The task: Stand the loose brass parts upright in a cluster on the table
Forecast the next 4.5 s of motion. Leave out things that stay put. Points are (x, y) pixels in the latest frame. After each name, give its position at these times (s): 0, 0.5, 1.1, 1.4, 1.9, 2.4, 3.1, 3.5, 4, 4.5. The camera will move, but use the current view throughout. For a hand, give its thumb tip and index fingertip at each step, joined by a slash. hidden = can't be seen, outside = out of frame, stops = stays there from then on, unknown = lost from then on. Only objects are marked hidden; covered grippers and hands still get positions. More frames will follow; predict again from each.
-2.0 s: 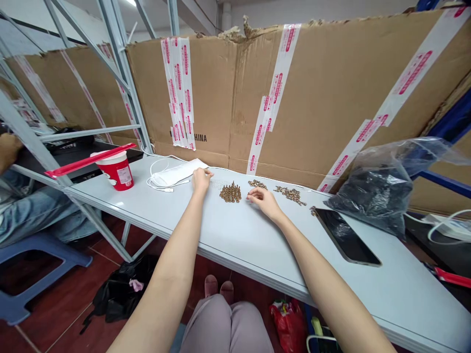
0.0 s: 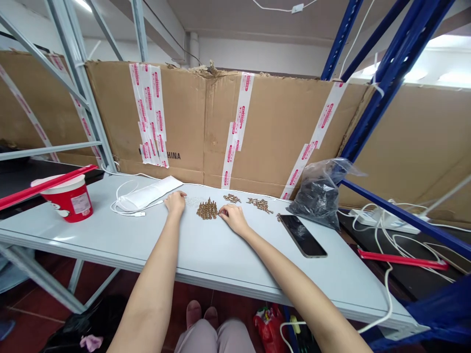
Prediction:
left hand: (181, 197)/(186, 196) (185, 196)/(188, 195) (188, 193)/(188, 192) (190, 192)/(189, 193) (192, 193)/(191, 193) (195, 195)/(192, 195) (196, 197)/(193, 196) (191, 195)/(194, 192) stops
right hand: (221, 215)/(220, 214) (221, 214)/(220, 214) (270, 209)/(272, 203) (291, 230)/(306, 223) (286, 230)/(301, 225) (315, 223)/(305, 221) (308, 226)/(297, 226) (310, 224)/(300, 222) (280, 215)/(277, 214) (271, 208)/(266, 209)

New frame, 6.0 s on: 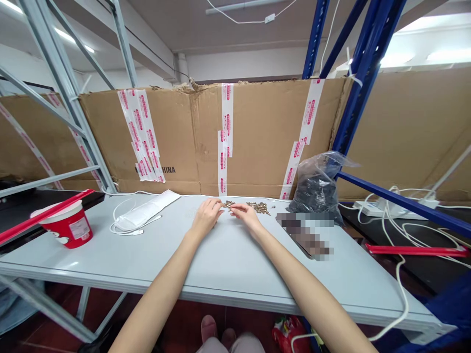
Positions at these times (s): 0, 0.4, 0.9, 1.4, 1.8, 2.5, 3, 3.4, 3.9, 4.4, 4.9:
small brass part: (230, 208) (230, 208) (228, 211) (228, 211) (229, 212) (229, 212) (228, 211) (230, 211) (223, 224) stops
left hand: (222, 210)/(224, 206) (229, 215)/(228, 211) (227, 213)/(226, 213) (228, 213)/(224, 215) (228, 215)/(224, 216) (228, 215)/(226, 215) (226, 213)/(224, 217) (212, 199)/(215, 205) (181, 203)/(179, 204) (181, 210)/(180, 211) (182, 211)/(180, 213)
right hand: (231, 209)/(231, 207) (231, 210)/(231, 208) (228, 211)/(232, 209) (229, 211)/(234, 209) (228, 211)/(235, 210) (229, 212)/(235, 210) (228, 212)/(236, 210) (230, 211)/(233, 208) (224, 225)/(223, 223) stops

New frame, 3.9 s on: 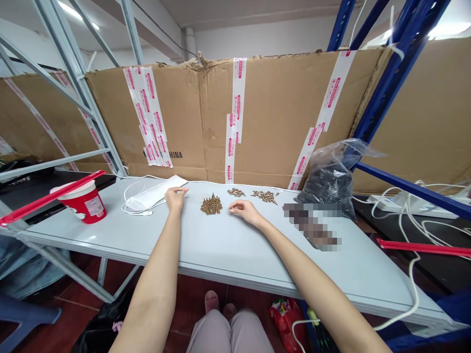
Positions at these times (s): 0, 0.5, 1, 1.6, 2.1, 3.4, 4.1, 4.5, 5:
left hand: (188, 188)/(187, 189) (188, 195)/(187, 196) (189, 196)/(187, 197) (179, 197)/(185, 192) (181, 197)/(187, 192) stops
right hand: (230, 211)/(230, 209) (228, 211)/(230, 210) (229, 212)/(229, 213) (222, 211)/(222, 207) (222, 212)/(221, 210) (227, 216)/(226, 217) (226, 210)/(224, 209) (223, 208)/(222, 207) (238, 198)/(238, 195)

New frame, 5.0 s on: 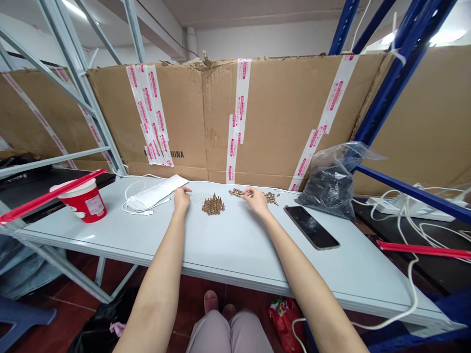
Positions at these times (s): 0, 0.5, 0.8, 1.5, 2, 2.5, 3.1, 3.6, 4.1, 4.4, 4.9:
small brass part: hidden hidden hidden (255, 192) (235, 195) stops
left hand: (185, 195)/(192, 192) (186, 196)/(193, 191) (187, 196)/(194, 191) (222, 194)/(227, 190) (234, 198)/(234, 197) (232, 198)/(232, 199) stops
right hand: (240, 199)/(241, 195) (271, 198)/(270, 196) (271, 202)/(269, 201) (253, 190)/(253, 189) (235, 196)/(237, 194) (236, 196)/(242, 195) stops

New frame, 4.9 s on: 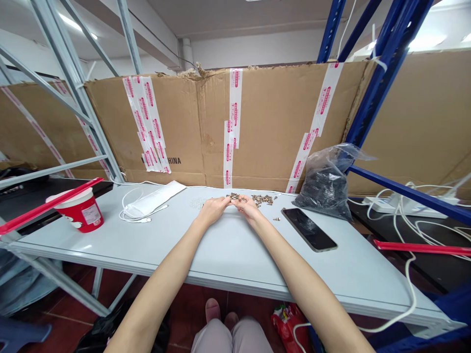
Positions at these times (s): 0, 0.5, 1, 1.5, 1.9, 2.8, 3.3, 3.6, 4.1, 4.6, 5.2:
small brass part: (231, 201) (232, 200) (231, 201) (230, 202) (231, 201) (233, 201) (229, 207) (227, 209) (225, 210) (225, 212) (221, 216)
left hand: (231, 204)/(228, 204) (230, 204)/(228, 205) (231, 205)/(228, 204) (227, 205)/(226, 206) (230, 202)/(228, 207) (209, 188)/(212, 189) (188, 193)/(187, 193) (185, 201)/(185, 201) stops
right hand: (231, 201)/(241, 201) (232, 200)/(239, 201) (231, 201)/(236, 201) (230, 203)/(238, 201) (230, 204)/(240, 202) (233, 200)/(232, 199) (231, 203)/(232, 203) (230, 208)/(229, 207) (226, 210)/(226, 209) (226, 212)/(225, 212) (223, 217)/(222, 214)

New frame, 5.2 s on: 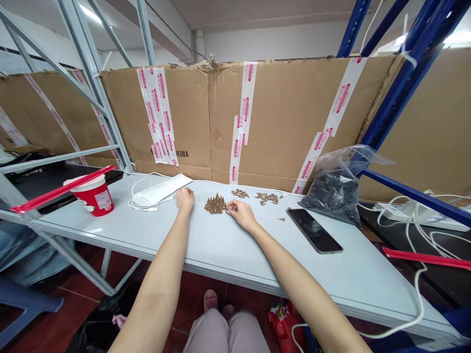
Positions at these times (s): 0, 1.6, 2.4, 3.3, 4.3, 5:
small brass part: (281, 219) (261, 209) (240, 197) (243, 200) stops
left hand: (190, 194)/(193, 193) (210, 185)/(211, 184) (239, 201)/(239, 201) stops
right hand: (228, 212)/(227, 208) (263, 211)/(260, 210) (240, 201)/(240, 195) (241, 200)/(245, 199) (240, 201)/(246, 201) (240, 201)/(248, 201)

